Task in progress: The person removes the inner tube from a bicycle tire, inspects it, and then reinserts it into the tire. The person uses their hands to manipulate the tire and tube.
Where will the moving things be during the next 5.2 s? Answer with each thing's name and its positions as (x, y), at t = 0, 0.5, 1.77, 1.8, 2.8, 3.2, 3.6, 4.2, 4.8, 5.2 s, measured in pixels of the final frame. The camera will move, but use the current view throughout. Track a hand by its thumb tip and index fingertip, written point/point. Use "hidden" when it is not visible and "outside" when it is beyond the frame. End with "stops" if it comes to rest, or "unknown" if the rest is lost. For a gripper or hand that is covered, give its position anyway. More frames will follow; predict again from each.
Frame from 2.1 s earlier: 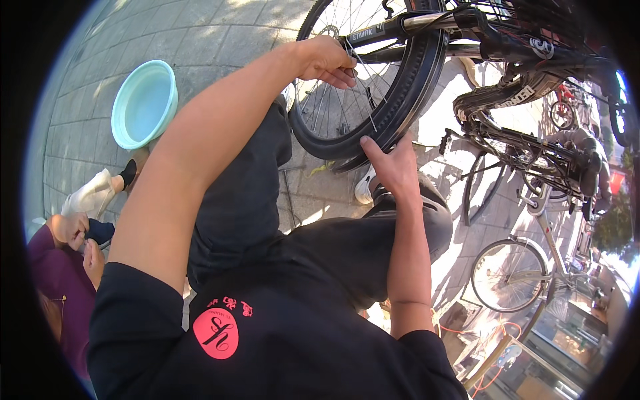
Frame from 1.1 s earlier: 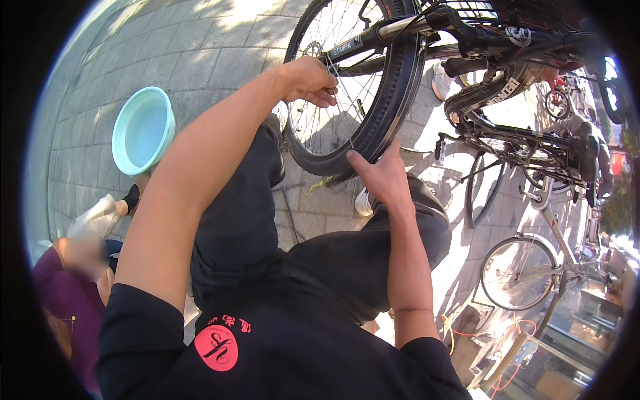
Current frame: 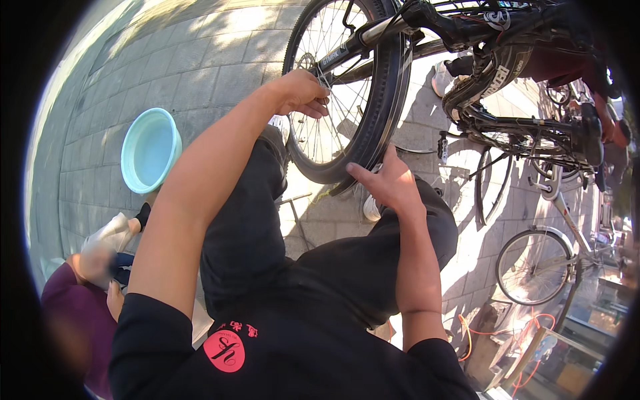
V-shaped metal fender stay: (331, 98) (332, 98) (292, 95) (293, 94) (299, 101) hidden hidden hidden hidden hidden
V-shaped metal fender stay: hidden hidden (361, 178) (358, 177) (366, 175) (379, 234) (329, 117) (337, 118) (349, 120) (354, 126)
left hand: (330, 90)/(327, 98) (330, 88)/(327, 96) (294, 90)/(290, 94) (295, 91)/(290, 95) (293, 98)/(287, 97) (367, 234)/(371, 209) (323, 87)/(335, 103) (330, 77)/(335, 90) (338, 85)/(348, 104) (341, 89)/(345, 110)
right hand: (352, 168)/(379, 149) (352, 164)/(379, 150) (360, 204)/(361, 204) (357, 207)/(358, 207) (383, 186)/(386, 188) (390, 220)/(399, 220) (360, 176)/(355, 175) (371, 173)/(364, 170) (395, 195)/(395, 185) (408, 187)/(405, 172)

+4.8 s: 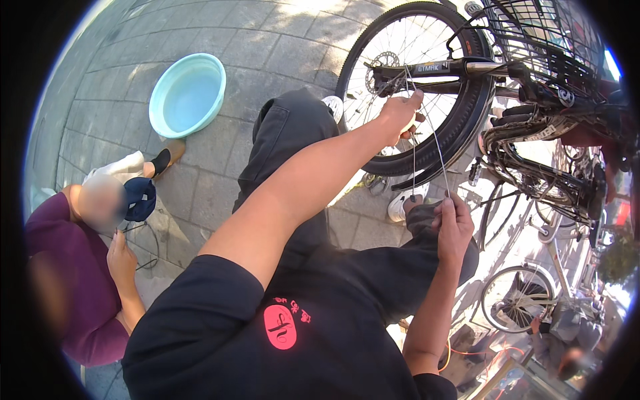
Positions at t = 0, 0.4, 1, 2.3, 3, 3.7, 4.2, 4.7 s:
V-shaped metal fender stay: (422, 125) (426, 131) (409, 119) (416, 104) (454, 207) (441, 162) (428, 131) (431, 141)
left hand: (421, 92)/(419, 110) (421, 96)/(415, 114) (414, 99)/(403, 114) (410, 77)/(422, 93) (434, 235)/(434, 232) (427, 151)/(417, 142) (410, 148)/(408, 148) (417, 151)/(412, 155)
right hand: (448, 199)/(446, 191) (462, 195)/(459, 182) (439, 168)/(438, 160) (441, 175)/(439, 167) (426, 232)/(423, 221) (435, 156)/(427, 158) (417, 150)/(405, 153) (424, 162)/(416, 159)

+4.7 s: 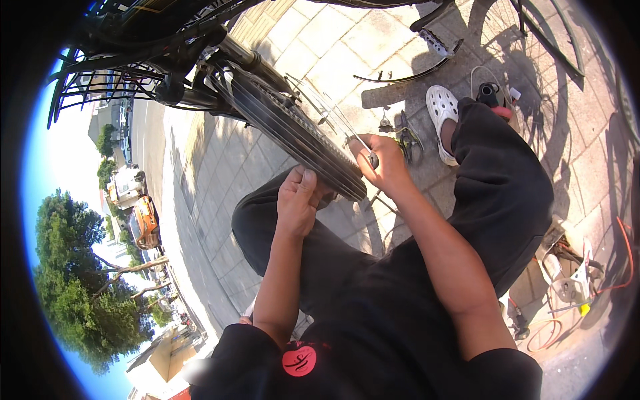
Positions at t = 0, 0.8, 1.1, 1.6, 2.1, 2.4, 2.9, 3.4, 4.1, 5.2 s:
V-shaped metal fender stay: hidden hidden hidden (283, 141) (259, 143) (264, 142) (270, 147) (271, 140) (285, 133) (291, 135)
V-shaped metal fender stay: (335, 118) (343, 122) (415, 94) (412, 150) (417, 158) (410, 148) (407, 139) (398, 121) (406, 144) (290, 159)
left hand: (307, 170)/(322, 165) (308, 167)/(322, 163) (315, 167)/(322, 161) (248, 153)/(250, 143) (224, 168)/(224, 158) (222, 168)/(224, 159) (230, 163)/(231, 153) (239, 158)/(239, 150) (258, 151)/(256, 143) (276, 170)/(299, 158)
right hand: (351, 143)/(353, 142) (357, 135)/(358, 135) (419, 123)/(420, 125) (433, 164)/(437, 159) (436, 170)/(441, 164) (428, 162)/(435, 153) (427, 160)/(435, 149) (424, 156)/(429, 144) (437, 176)/(435, 157) (348, 202)/(351, 182)

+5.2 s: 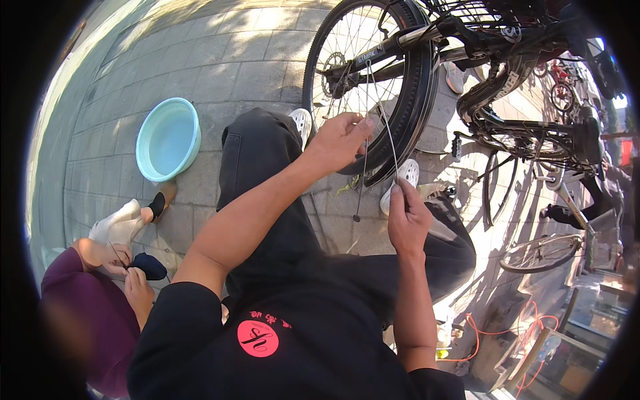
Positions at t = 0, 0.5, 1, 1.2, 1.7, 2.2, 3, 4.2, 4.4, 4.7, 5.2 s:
V-shaped metal fender stay: (335, 98) (335, 98) (335, 98) (335, 98) (338, 91) (358, 103) (376, 101) (369, 103) stops
V-shaped metal fender stay: (378, 125) (369, 125) (383, 126) (394, 126) (343, 219) hidden hidden hidden hidden hidden hidden
black front bicycle fender: (426, 112) (426, 112) (426, 112) (426, 112) (426, 112) (426, 104) (424, 101) stops
left hand: (373, 122)/(366, 127) (378, 120)/(370, 129) (373, 144)/(372, 152) (354, 139)/(348, 138) (338, 85)/(334, 80) (354, 85)/(355, 88) (369, 84)/(376, 86) (384, 131)/(386, 138) (385, 130)/(387, 137) (393, 127)/(396, 134) (399, 136)/(397, 131)
right hand: (396, 189)/(399, 178) (388, 167)/(391, 158) (401, 169)/(401, 161) (413, 185)/(411, 178) (381, 238)/(380, 231) (383, 164)/(394, 157) (380, 158)/(394, 160) unknown

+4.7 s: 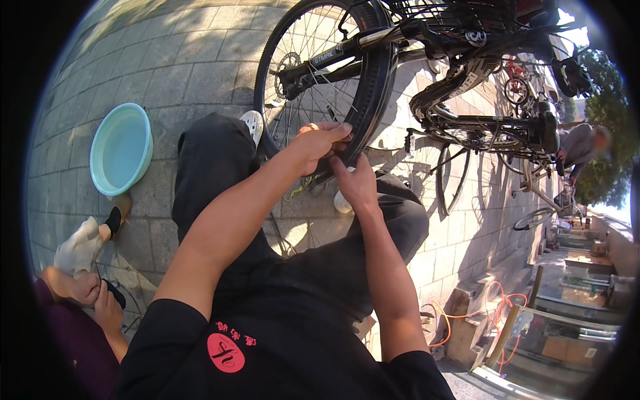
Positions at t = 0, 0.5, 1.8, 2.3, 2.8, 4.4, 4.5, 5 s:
V-shaped metal fender stay: (328, 102) (328, 100) (326, 101) (327, 102) (323, 101) (326, 123) (324, 126) (329, 129)
black front bicycle fender: (385, 102) (386, 99) (384, 102) (383, 103) (384, 102) (363, 139) (357, 144) (349, 146)
left hand: (349, 127)/(351, 134) (355, 136)/(352, 131) (343, 127)/(347, 133) (343, 130)/(344, 135) (343, 132)/(339, 138) (331, 129)/(331, 132) (327, 129)/(328, 132) (325, 127)/(327, 131)
right hand: (335, 159)/(346, 155) (335, 160)/(347, 157) (337, 159)/(350, 156) (336, 159)/(349, 156) (347, 144)/(367, 137) (352, 150)/(357, 144) (365, 144)/(366, 142) (389, 153)/(383, 152)

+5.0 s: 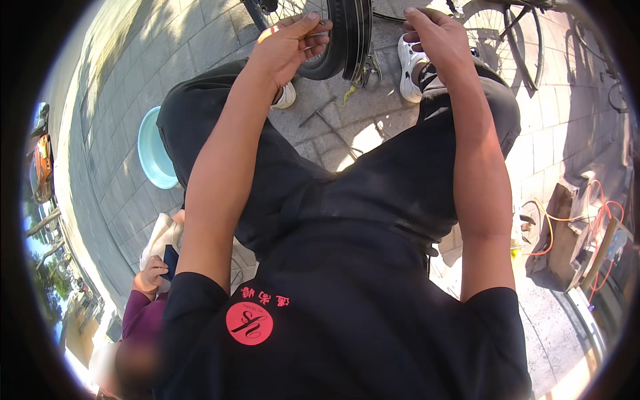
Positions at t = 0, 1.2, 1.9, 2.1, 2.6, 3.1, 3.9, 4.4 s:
V-shaped metal fender stay: (300, 16) (286, 2) (290, 3) outside outside outside outside outside
black front bicycle fender: (358, 22) outside outside outside outside outside outside outside
left hand: (313, 16)/(321, 19) (314, 17)/(319, 25) (324, 16)/(331, 27) (326, 17)/(331, 27) (326, 16)/(333, 24) (331, 19)/(334, 27) stops
right hand: (409, 10)/(408, 14) (357, 4)/outside (353, 10)/outside (353, 11)/outside (356, 10)/outside (357, 16)/outside (355, 7)/(363, 1) (357, 8)/outside

